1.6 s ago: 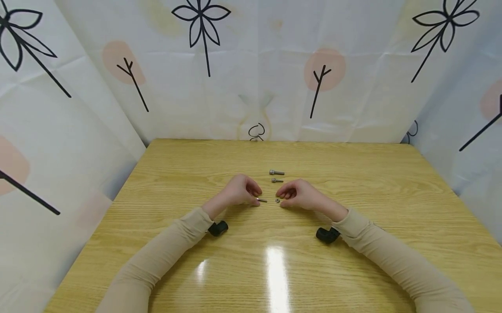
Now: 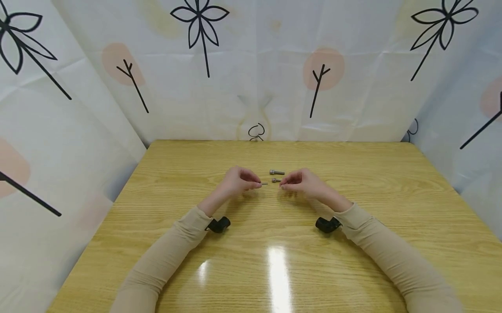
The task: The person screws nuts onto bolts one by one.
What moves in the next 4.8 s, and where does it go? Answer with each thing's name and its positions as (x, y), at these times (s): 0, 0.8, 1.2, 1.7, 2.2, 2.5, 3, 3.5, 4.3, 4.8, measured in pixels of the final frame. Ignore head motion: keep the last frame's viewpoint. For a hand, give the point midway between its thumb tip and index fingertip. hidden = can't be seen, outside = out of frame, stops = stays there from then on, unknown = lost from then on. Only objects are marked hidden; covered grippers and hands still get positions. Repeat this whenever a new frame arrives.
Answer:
small silver bolt: (264, 183) (274, 167) (275, 166) (276, 165) (276, 164) (278, 165) (277, 164) (276, 164) (275, 162) (273, 159)
small silver hex nut: (281, 184) (280, 165) (280, 164) (280, 164) (279, 163) (281, 164) (280, 163) (280, 163) (279, 162) (276, 158)
left hand: (261, 184) (271, 168) (272, 168) (273, 164) (273, 164) (274, 165) (272, 163) (272, 164) (271, 160) (272, 158)
right hand: (280, 187) (280, 164) (281, 165) (281, 164) (279, 163) (280, 164) (278, 165) (279, 165) (278, 162) (274, 158)

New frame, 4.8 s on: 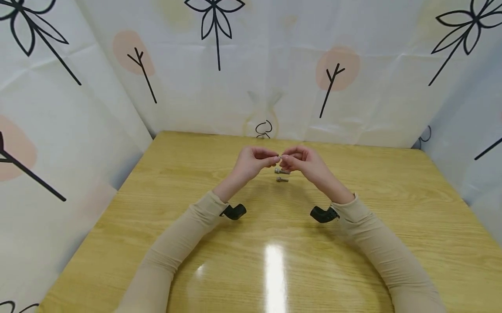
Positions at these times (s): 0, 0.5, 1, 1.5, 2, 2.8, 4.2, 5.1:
small silver bolt: (280, 157) (283, 157) (283, 161) (283, 163) (283, 165) stops
small silver hex nut: (282, 157) (286, 158) (286, 161) (286, 163) stops

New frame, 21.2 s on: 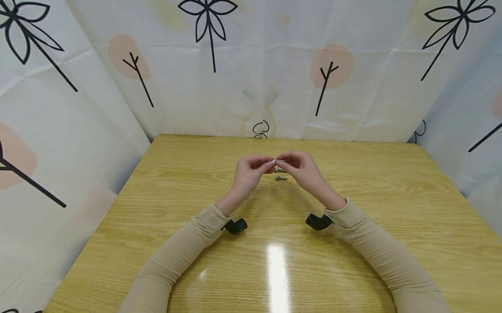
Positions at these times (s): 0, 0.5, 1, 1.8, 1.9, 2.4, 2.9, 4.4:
small silver bolt: (278, 160) (278, 160) (279, 161) (278, 161) (278, 161) (278, 161) (277, 161) (283, 179)
small silver hex nut: (276, 160) (276, 160) (276, 161) (276, 161) (276, 161) (276, 161) (275, 161) (281, 179)
left hand: (274, 161) (273, 160) (274, 161) (273, 161) (273, 161) (273, 160) (273, 161) (278, 180)
right hand: (276, 162) (275, 162) (276, 162) (274, 162) (274, 161) (275, 162) (274, 163) (287, 180)

